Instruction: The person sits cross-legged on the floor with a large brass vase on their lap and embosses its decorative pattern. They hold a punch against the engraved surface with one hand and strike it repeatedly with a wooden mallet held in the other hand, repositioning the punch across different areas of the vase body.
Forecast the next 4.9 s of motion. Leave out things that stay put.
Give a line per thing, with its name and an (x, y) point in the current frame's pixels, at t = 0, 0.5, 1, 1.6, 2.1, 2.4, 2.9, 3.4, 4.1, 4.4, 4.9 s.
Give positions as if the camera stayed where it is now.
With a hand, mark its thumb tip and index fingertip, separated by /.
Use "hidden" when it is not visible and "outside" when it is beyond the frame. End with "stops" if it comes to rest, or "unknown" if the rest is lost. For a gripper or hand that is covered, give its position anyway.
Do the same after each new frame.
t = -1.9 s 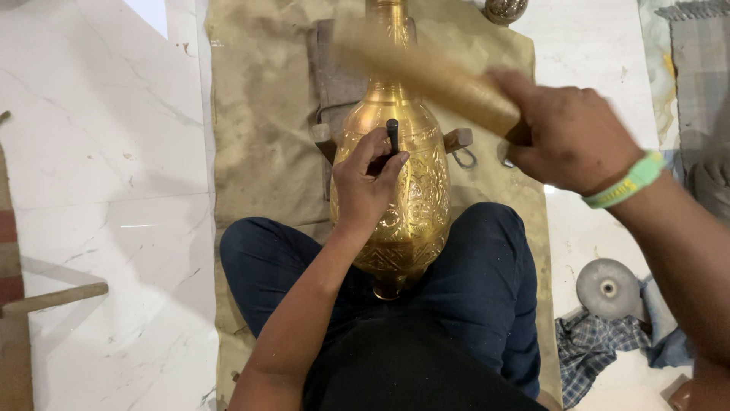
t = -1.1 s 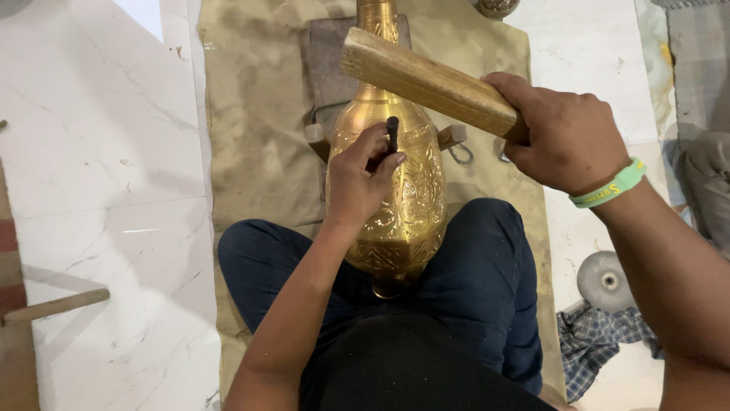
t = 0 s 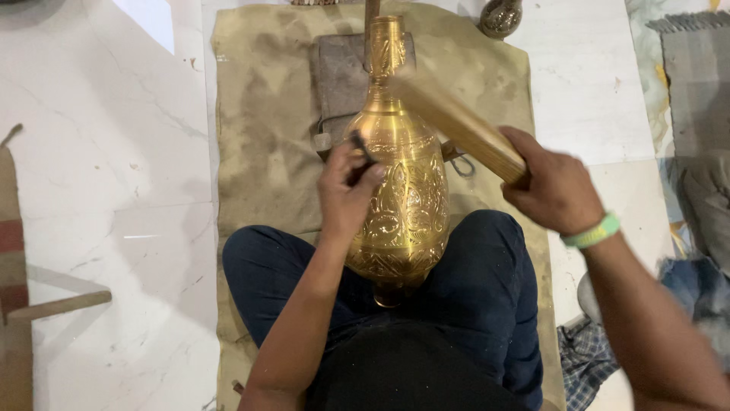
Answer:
flat wooden mallet: (485, 146) (505, 221) (466, 170) (501, 177) (452, 189) (494, 188) (464, 186) (497, 178) (505, 191) (472, 170) (507, 162)
dark metal punch: (365, 150) (366, 192) (371, 192) hidden hidden hidden hidden (375, 201) (377, 205) (372, 196) (376, 194)
left hand: (382, 168)/(369, 145) (385, 203)/(372, 192) (390, 200)/(368, 183) (389, 205)/(373, 194) (386, 207)/(375, 199) (387, 208)/(375, 201) (385, 209)/(376, 205) (387, 207)/(372, 198) (391, 207)/(382, 201) (387, 204)/(374, 196) (391, 203)/(378, 193)
right hand: (509, 188)/(509, 130) (467, 253)/(493, 240) (484, 196)/(475, 149) (504, 185)/(475, 150) (474, 198)/(434, 143) (497, 196)/(477, 162) (463, 187)/(440, 147) (513, 188)/(483, 156) (512, 197)/(486, 163) (484, 182)/(452, 128) (531, 170)/(502, 138)

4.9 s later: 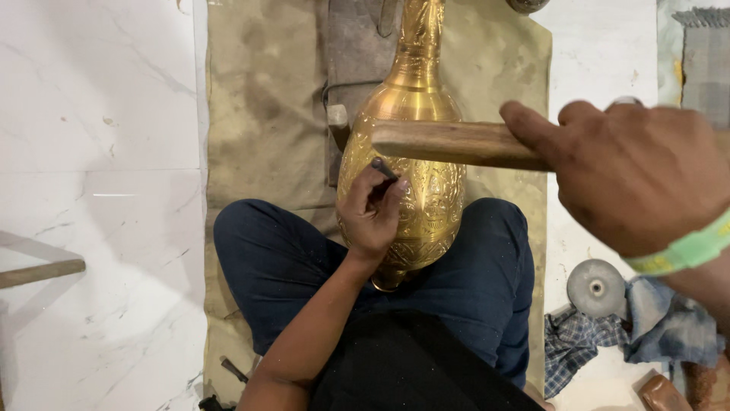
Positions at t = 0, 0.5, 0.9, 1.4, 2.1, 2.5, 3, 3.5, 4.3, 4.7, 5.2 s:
flat wooden mallet: (542, 147) (518, 137) (532, 171) (523, 169) (522, 182) (528, 183) (550, 185) (539, 148) (517, 210) (537, 175) (529, 182)
dark metal punch: (387, 171) (398, 168) (400, 175) (401, 171) (407, 176) (410, 171) (413, 171) (406, 163) (435, 158) (442, 157) (439, 151)
left hand: (402, 182)/(389, 170) (409, 182)/(395, 161) (410, 184)/(395, 162) (414, 188)/(400, 170) (416, 188)/(404, 165) (419, 185)/(406, 163) (421, 181)/(408, 160) (417, 178)/(403, 156) (433, 178)/(434, 144) (437, 179)/(444, 150) (438, 174)/(441, 137)
right hand: (570, 159)/(538, 119) (513, 174)/(517, 105) (550, 193)/(520, 136) (522, 195)/(504, 132) (531, 201)/(514, 147) (536, 212)/(520, 139) (564, 208)/(537, 150) (560, 171)/(533, 127) (480, 239)/(504, 222) (514, 203)/(551, 164) (517, 215)/(541, 170)

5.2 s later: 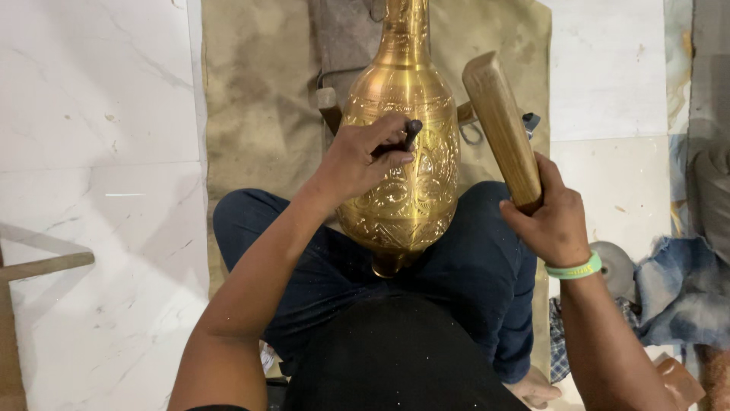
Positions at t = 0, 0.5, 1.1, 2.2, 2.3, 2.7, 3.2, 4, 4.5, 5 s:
flat wooden mallet: (516, 166) (553, 115) (505, 135) (554, 152) (533, 155) (539, 166) (563, 111) (526, 152) (517, 177) (495, 152)
dark metal punch: (411, 135) (413, 132) (415, 130) (425, 129) (427, 128) (428, 130) (416, 123) (423, 122) (409, 110) (386, 142)
left hand: (411, 160)/(412, 118) (412, 157)/(412, 118) (415, 154)/(411, 118) (426, 149)/(424, 115) (425, 149)/(424, 113) (424, 149)/(425, 119) (420, 146)/(414, 111) (421, 144)/(421, 108) (412, 131)/(408, 100) (404, 151)/(385, 133)
right hand: (504, 203)/(529, 152) (502, 163)/(528, 99) (517, 170)/(510, 112) (535, 188)/(547, 129) (538, 193)/(540, 138) (539, 201)/(545, 143) (526, 167)/(541, 114) (535, 189)/(542, 133) (518, 206)/(536, 160) (495, 176)/(514, 137)

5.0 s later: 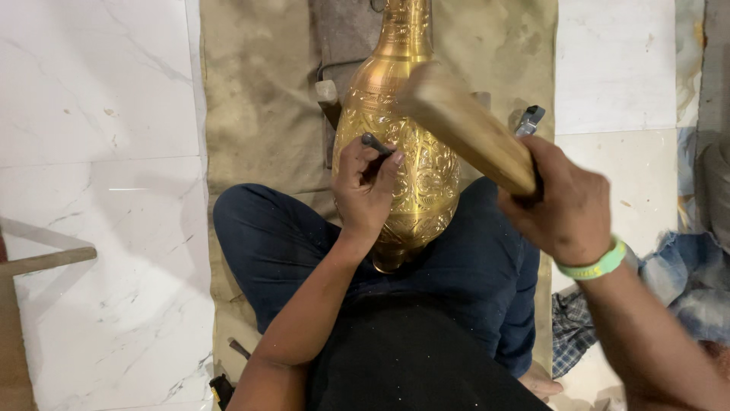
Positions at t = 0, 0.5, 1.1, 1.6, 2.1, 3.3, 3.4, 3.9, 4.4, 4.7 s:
flat wooden mallet: hidden hidden hidden hidden hidden hidden hidden (515, 219) (489, 211) (469, 218)
dark metal punch: (379, 146) (385, 154) (385, 146) (398, 146) (377, 147) (397, 144) (403, 144) (312, 156) (302, 170) (319, 147)
left hand: (399, 156)/(378, 136) (399, 159)/(378, 149) (402, 160)/(386, 139) (403, 163)/(392, 138) (393, 159)/(373, 133) (400, 162)/(397, 129) (402, 164)/(401, 134) (327, 159)/(314, 142) (316, 167)/(308, 149) (333, 133)/(340, 124)
right hand: (501, 183)/(523, 140) (525, 150)/(508, 109) (564, 151)/(545, 97) (533, 180)/(534, 108) (526, 169)/(528, 116) (534, 197)/(531, 131) (522, 192)/(526, 132) (482, 244)/(504, 227) (462, 229)/(475, 213) (442, 225)/(451, 200)

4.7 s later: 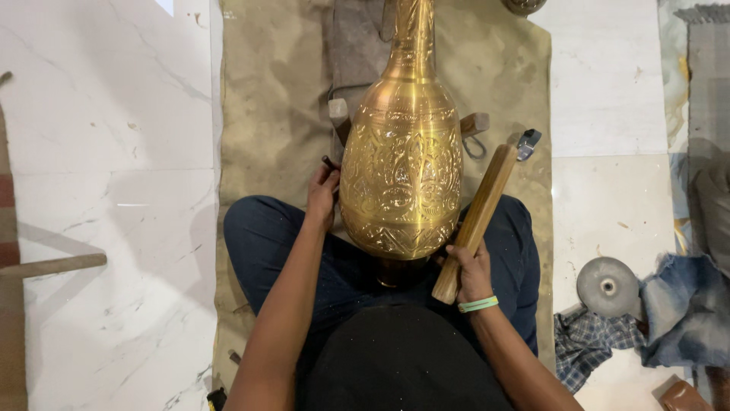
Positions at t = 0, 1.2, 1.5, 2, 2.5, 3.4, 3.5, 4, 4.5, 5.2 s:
large engraved brass vase: (403, 148) (400, 149) (398, 151) (398, 151) (398, 151) (398, 151) (396, 152) (394, 158) (394, 165) (396, 147)
flat wooden mallet: (476, 223) (484, 208) (505, 218) (521, 228) (498, 231) (525, 370) (525, 370) (525, 370) (525, 370) (557, 302)
dark metal punch: (330, 164) (324, 184) (316, 208) (339, 214) (314, 194) (324, 173) (328, 171) (325, 181) (317, 195) (364, 211)
left hand: (344, 151)/(351, 143) (329, 180)/(335, 169) (323, 209)/(324, 195) (342, 221)/(340, 208) (321, 192)/(321, 183) (332, 163)/(340, 155) (339, 156)/(350, 148) (337, 174)/(344, 157) (324, 182)/(332, 174) (381, 223)/(370, 211)
right hand: (447, 242)/(456, 218) (457, 207)/(448, 194) (461, 246)/(476, 211) (474, 251)/(494, 238) (483, 228)/(481, 228) (499, 256)/(521, 234) (455, 214)/(472, 179) (461, 168)/(433, 150) (454, 182)/(450, 164) (584, 280)/(574, 271)

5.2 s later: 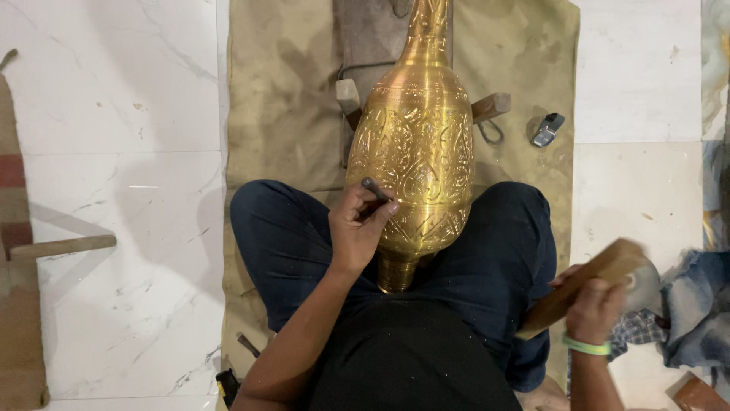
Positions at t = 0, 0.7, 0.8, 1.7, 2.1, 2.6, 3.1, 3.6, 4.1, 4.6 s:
flat wooden mallet: (576, 289) (494, 140) (481, 127) (534, 157) (524, 161) (500, 122) (524, 145) (517, 182) (518, 100) (502, 158)
dark metal punch: (379, 193) (389, 179) (389, 178) (411, 176) (405, 178) (388, 177) (404, 178) (407, 182) (385, 174) (398, 179)
left hand: (395, 205)/(384, 193) (407, 191)/(388, 170) (406, 191)/(387, 170) (416, 199)/(411, 170) (411, 197)/(401, 167) (406, 192)/(389, 177) (413, 198)/(404, 171) (408, 203)/(404, 177) (400, 189)/(382, 162) (406, 192)/(395, 170)
right hand: (602, 269)/(592, 260) (519, 186)/(514, 135) (521, 170)/(498, 114) (552, 206)/(551, 134) (567, 200)/(551, 146) (540, 164)/(498, 106) (540, 200)/(537, 124) (552, 225)/(531, 162) (514, 154)/(511, 80) (547, 194)/(513, 142)

